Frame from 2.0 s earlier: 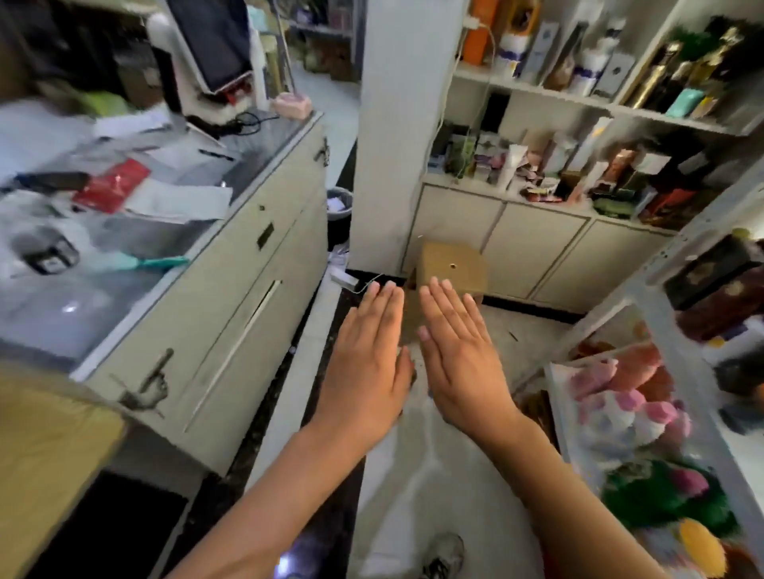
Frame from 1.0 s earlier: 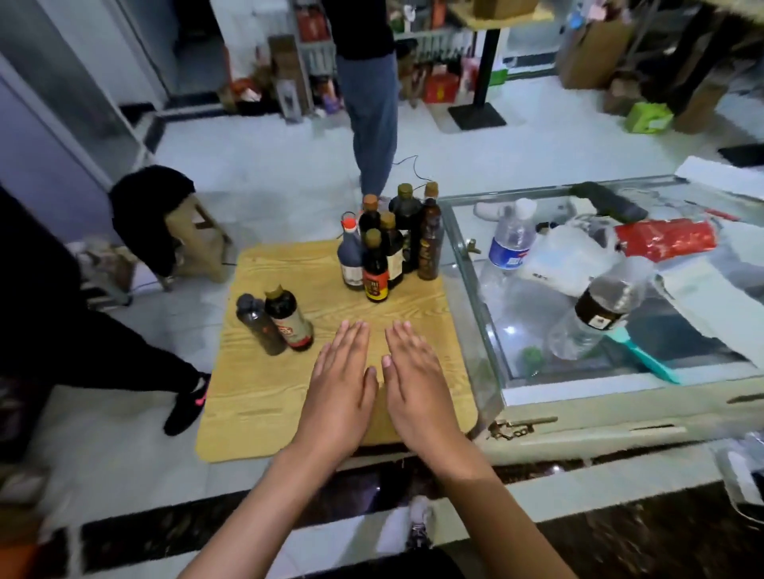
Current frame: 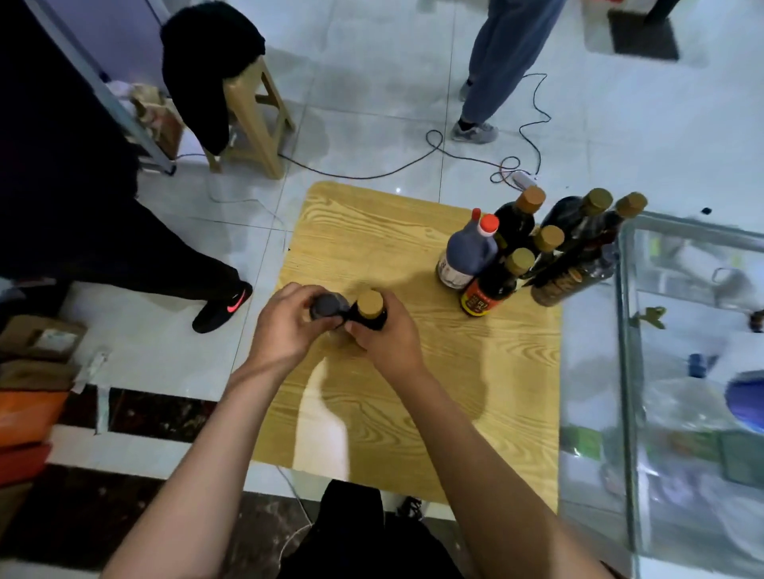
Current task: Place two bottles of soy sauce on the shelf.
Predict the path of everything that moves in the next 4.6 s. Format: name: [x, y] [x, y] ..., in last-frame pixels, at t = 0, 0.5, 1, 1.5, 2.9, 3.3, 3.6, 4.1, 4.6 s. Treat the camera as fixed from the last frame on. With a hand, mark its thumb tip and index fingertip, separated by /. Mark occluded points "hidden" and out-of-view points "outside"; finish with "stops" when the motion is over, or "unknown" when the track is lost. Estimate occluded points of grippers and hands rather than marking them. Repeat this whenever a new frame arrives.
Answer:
slim dark bottle with grey cap: [328, 310] [335, 310] [491, 416] outside hidden hidden hidden hidden hidden
gold-capped bottle with grey and red label: [368, 312] [376, 317] [544, 442] outside hidden hidden hidden hidden hidden
left hand: [338, 319]/[330, 293] [351, 324]/[341, 290] [528, 418]/[524, 377] unknown
right hand: [343, 324]/[369, 294] [365, 308]/[371, 297] [554, 441]/[585, 423] unknown

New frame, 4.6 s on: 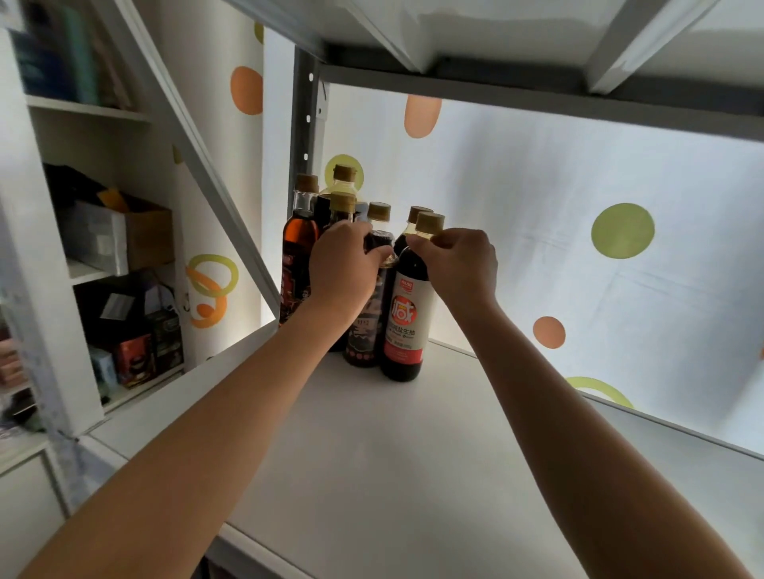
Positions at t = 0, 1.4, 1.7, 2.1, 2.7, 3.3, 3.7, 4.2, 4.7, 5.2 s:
left hand: [391, 243]/[370, 218] outside outside unknown
right hand: [414, 234]/[421, 257] outside/[174, 576] unknown

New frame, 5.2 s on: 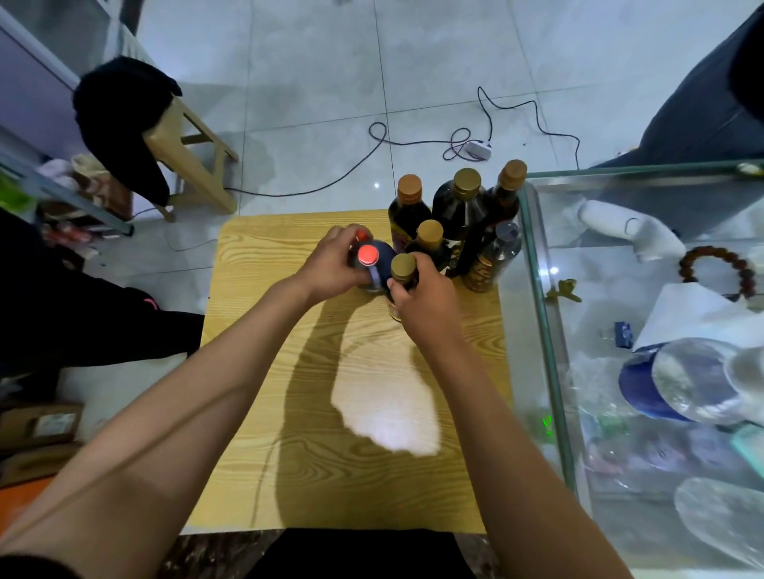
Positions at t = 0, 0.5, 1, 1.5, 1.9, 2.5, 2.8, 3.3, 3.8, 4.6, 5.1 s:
dark jug with handle and red cap: [372, 265] [355, 304] [354, 399] outside hidden hidden hidden hidden hidden hidden hidden
gold-capped bottle with red and yellow label: [401, 284] [399, 312] [414, 450] outside hidden hidden hidden hidden hidden hidden hidden
left hand: [374, 281]/[370, 242] [360, 285]/[338, 274] [321, 422]/[310, 393] outside unknown
right hand: [389, 280]/[401, 258] [384, 294]/[393, 277] [383, 467]/[396, 449] outside unknown

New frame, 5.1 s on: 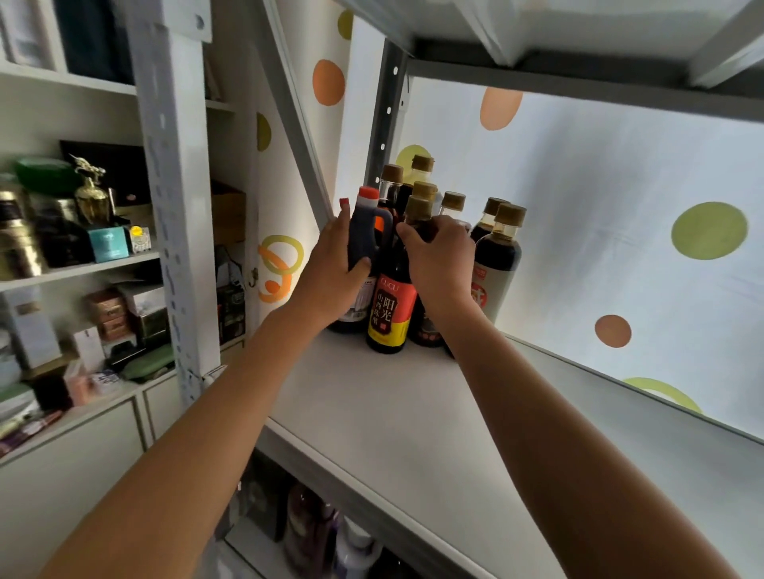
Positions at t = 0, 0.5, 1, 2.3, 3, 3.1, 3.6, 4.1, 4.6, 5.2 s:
dark jug with handle and red cap: [359, 263] [355, 244] stops
left hand: [369, 258]/[351, 203] [360, 367]/[363, 314] outside unknown
right hand: [403, 220]/[414, 225] [406, 364]/[428, 313] outside unknown

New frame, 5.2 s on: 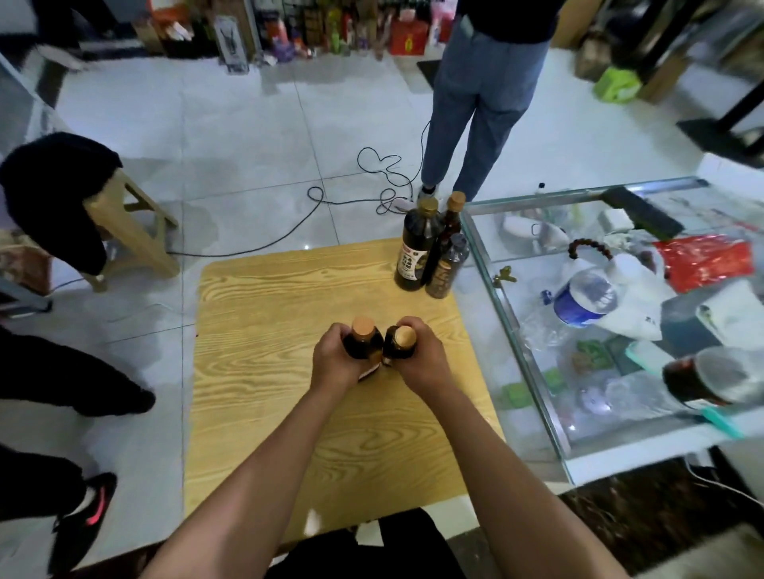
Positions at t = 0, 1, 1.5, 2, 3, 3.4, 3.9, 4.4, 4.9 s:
orange-capped bottle with maroon label: [363, 344] outside hidden hidden hidden hidden hidden hidden hidden
square gold-capped bottle with cream label: [400, 344] outside hidden hidden hidden hidden hidden hidden hidden
left hand: [376, 357]/[355, 342] outside unknown
right hand: [389, 359]/[395, 336] outside unknown

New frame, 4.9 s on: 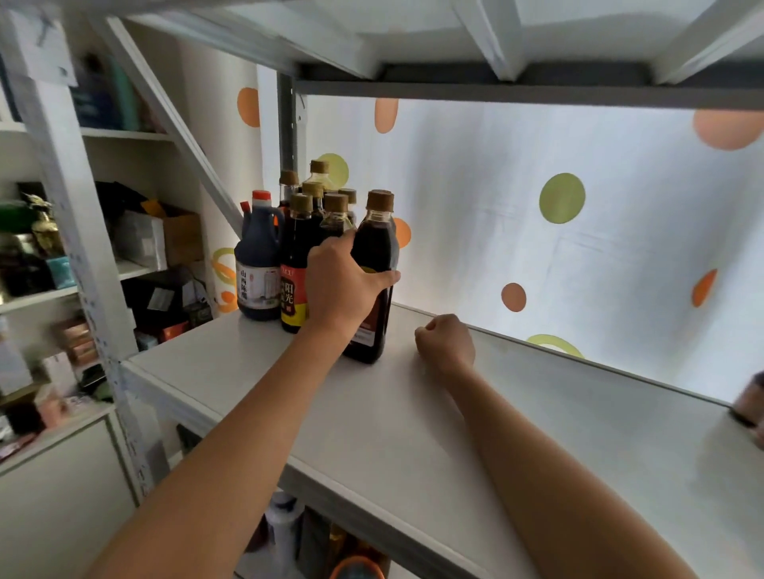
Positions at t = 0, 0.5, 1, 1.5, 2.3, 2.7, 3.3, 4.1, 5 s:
left hand: [402, 271]/[367, 241] [401, 266]/[357, 237] [384, 317]/[351, 275] [333, 495]/[326, 439] unknown
right hand: [426, 336]/[424, 344] [418, 342]/[419, 343] [415, 360]/[416, 353] [371, 484]/[387, 439] unknown

